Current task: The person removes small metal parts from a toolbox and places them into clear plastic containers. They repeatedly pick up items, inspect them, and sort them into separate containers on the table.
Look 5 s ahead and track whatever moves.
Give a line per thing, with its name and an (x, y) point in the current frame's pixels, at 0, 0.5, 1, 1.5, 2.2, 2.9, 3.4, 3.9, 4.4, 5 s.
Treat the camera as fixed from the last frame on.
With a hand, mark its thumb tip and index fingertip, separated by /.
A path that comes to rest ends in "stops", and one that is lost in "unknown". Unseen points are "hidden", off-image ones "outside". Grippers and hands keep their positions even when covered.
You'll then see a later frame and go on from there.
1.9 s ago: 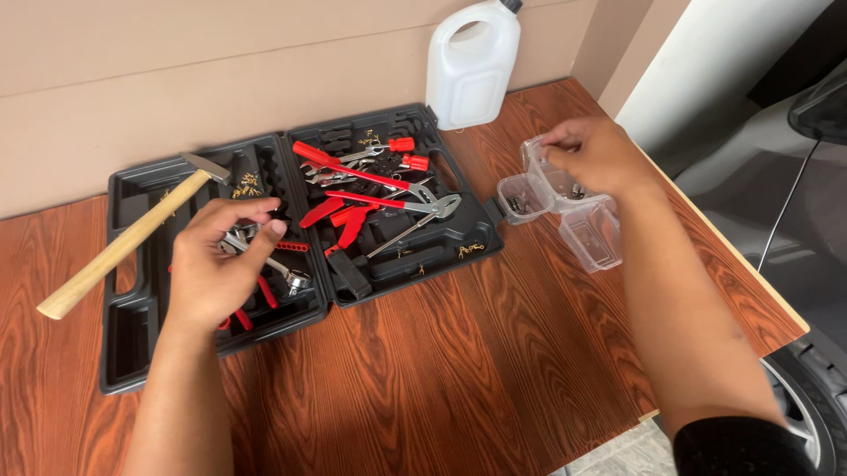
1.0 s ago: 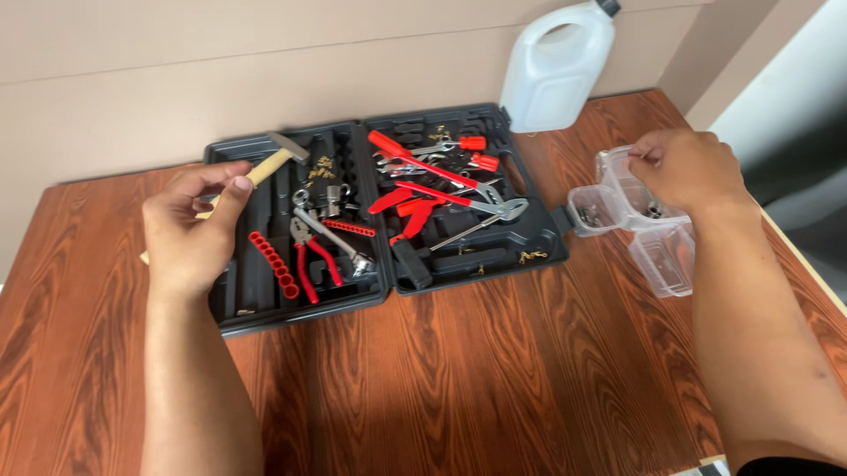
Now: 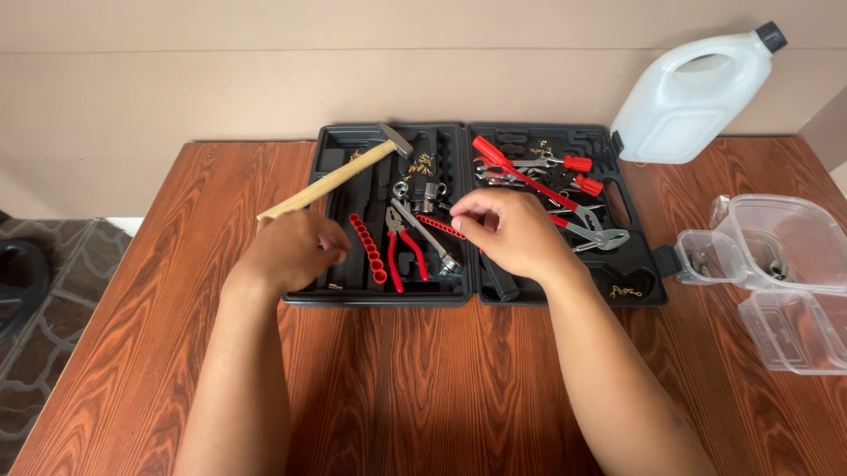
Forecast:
small chrome socket: (336, 286) (338, 285) (341, 266) (463, 213) (484, 204) (479, 205) (494, 213) (645, 200) hidden hidden
left hand: (342, 254)/(347, 252) (328, 279)/(337, 281) (335, 270)/(336, 266) (446, 219)/(447, 217) (456, 211)/(458, 200) (463, 219)/(461, 199) (465, 223)/(464, 202) (457, 213)/(457, 204) (419, 189)/(420, 187) (401, 191)/(398, 187)
right hand: (457, 222)/(455, 214) (452, 232)/(450, 222) (460, 230)/(458, 220) (473, 218)/(468, 195) (489, 208)/(489, 197) (487, 204)/(487, 193) (502, 208)/(496, 198) (647, 200)/(639, 192) (766, 275)/(769, 267) (680, 197)/(681, 188)

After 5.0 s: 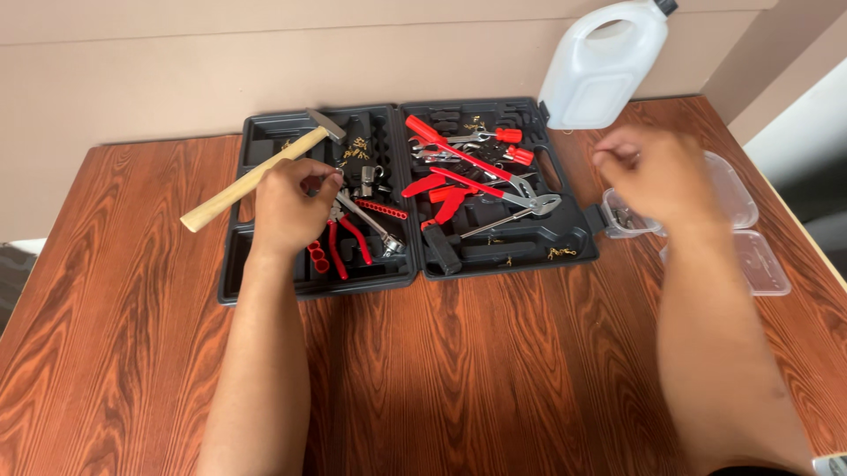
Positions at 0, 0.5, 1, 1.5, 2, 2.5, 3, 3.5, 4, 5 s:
chrome socket: (367, 176) (367, 176) (367, 176) (383, 174) (402, 172) (426, 183) (439, 183) (429, 193) (425, 176) (609, 153)
left hand: (336, 177)/(334, 174) (341, 184)/(340, 181) (361, 187)/(355, 186) (372, 183)/(356, 183) (407, 187)/(395, 169) (430, 204)/(423, 176) (418, 205)/(412, 170) (422, 215)/(420, 181) (416, 198)/(415, 161) (426, 204)/(430, 157)
right hand: (600, 158)/(601, 150) (438, 189)/(436, 174) (429, 193)/(429, 181) (434, 193)/(434, 181) (429, 177)/(423, 165) (433, 174)/(429, 167) (444, 166)/(431, 169) (432, 180)/(428, 165) (436, 186)/(425, 168) (607, 167)/(613, 152)

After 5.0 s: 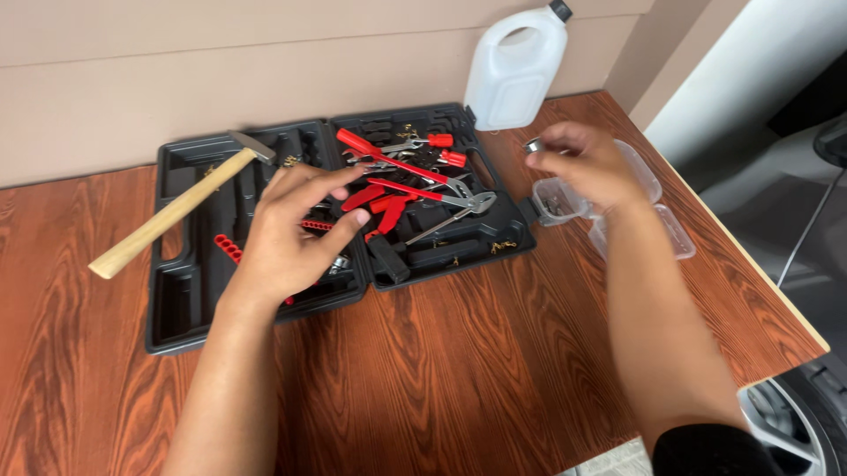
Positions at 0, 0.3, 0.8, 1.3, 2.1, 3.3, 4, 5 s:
chrome socket: (532, 147) (588, 169) hidden hidden hidden hidden hidden hidden
large chrome socket: hidden hidden hidden (270, 197) (263, 198) (359, 201) (366, 190) (429, 186)
left hand: (362, 217)/(359, 170) (361, 223)/(360, 181) (353, 229)/(355, 193) (256, 184)/(251, 170) (278, 209)/(255, 194) (361, 224)/(360, 187) (360, 208)/(351, 187) (393, 217)/(388, 180)
right hand: (532, 160)/(536, 146) (591, 178)/(597, 165) (588, 200)/(594, 190) (562, 150)/(566, 139) (378, 220)/(377, 210) (391, 188)/(376, 191) (380, 195)/(373, 179) (445, 189)/(437, 174)

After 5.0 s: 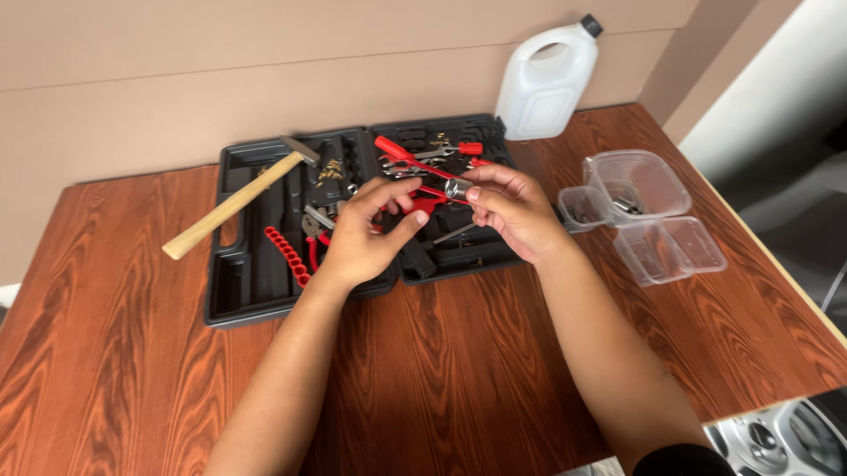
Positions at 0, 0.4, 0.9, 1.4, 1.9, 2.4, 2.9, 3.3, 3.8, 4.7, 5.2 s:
large chrome socket: (458, 190) (584, 213) (673, 238) (695, 235) (641, 184) hidden hidden hidden hidden hidden hidden
chrome socket: (352, 189) (352, 189) (352, 189) (352, 189) (352, 189) (352, 189) (352, 189) (352, 189) (349, 189) (343, 190) (347, 171)
left hand: (423, 217)/(420, 182) (456, 244)/(462, 218) (606, 255)/(620, 230) (694, 242)/(703, 220) (643, 192)/(651, 176) (610, 186)/(614, 180) (598, 164)/(602, 162) (458, 187)/(458, 178) (349, 187)/(346, 178) (346, 203)/(339, 186) (345, 184)/(338, 170)
right hand: (473, 193)/(466, 179) (600, 221)/(599, 203) (692, 247)/(692, 230) (711, 245)/(702, 229) (705, 230)/(703, 216) (693, 225)/(688, 215) (664, 211)/(659, 198) (535, 196)/(527, 185) (409, 195)/(404, 186) (397, 210)/(396, 205) (403, 205)/(401, 196)

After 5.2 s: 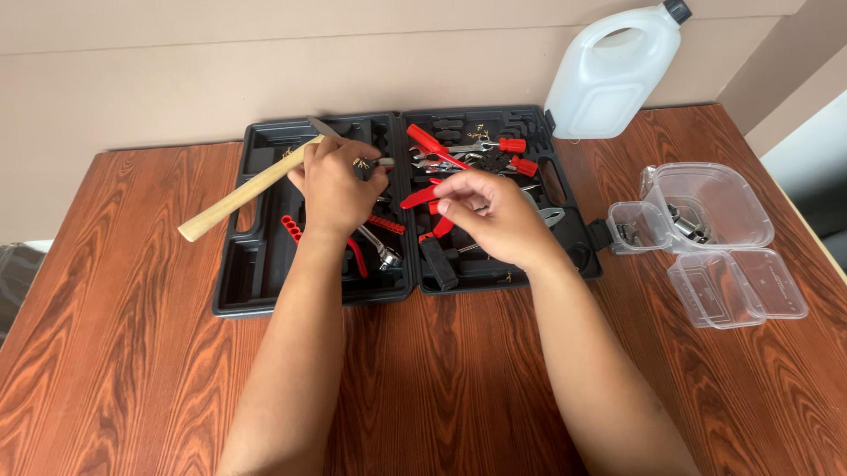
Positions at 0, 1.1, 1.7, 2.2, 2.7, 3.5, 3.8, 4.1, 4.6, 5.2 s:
chrome socket: (385, 163) (440, 184) (442, 187) (447, 197) (441, 209) (555, 174) (683, 188) (701, 211) hidden hidden
left hand: (381, 176)/(375, 160) (430, 207)/(429, 175) (438, 208)/(429, 175) (429, 205)/(434, 178) (438, 223)/(440, 193) (432, 211)/(431, 187) (428, 210)/(427, 190) (421, 208)/(422, 189) (383, 186)/(382, 171) (345, 183)/(343, 173)
right hand: (442, 207)/(440, 197) (453, 187)/(444, 177) (452, 191)/(445, 172) (459, 196)/(465, 160) (452, 201)/(456, 167) (564, 180)/(557, 169) (695, 196)/(698, 185) (699, 222)/(703, 209) (699, 192)/(698, 183) (475, 185)/(478, 168)

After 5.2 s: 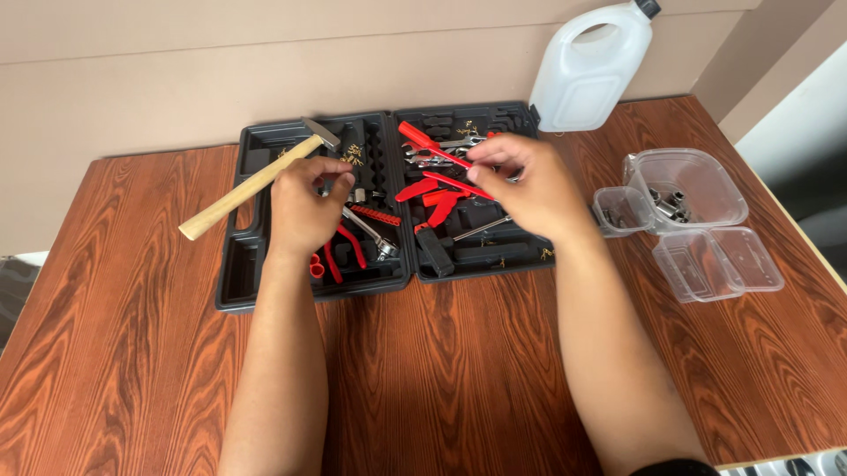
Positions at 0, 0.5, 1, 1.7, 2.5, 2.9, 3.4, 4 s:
chrome socket: (359, 196) (360, 195) (361, 195) (385, 170) (431, 184) (437, 176) (433, 174) (445, 179)
left hand: (348, 176)/(346, 167) (360, 194)/(354, 190) (370, 200)/(351, 203) (388, 181)/(380, 168) (430, 201)/(427, 179) (430, 192)/(425, 170) (418, 180)/(420, 180) (408, 154)/(418, 170)
right hand: (472, 174)/(474, 159) (429, 199)/(427, 186) (429, 201)/(427, 188) (430, 200)/(427, 186) (443, 182)/(441, 175) (452, 170)/(447, 170) (446, 189)/(439, 163) (455, 176)/(449, 168)

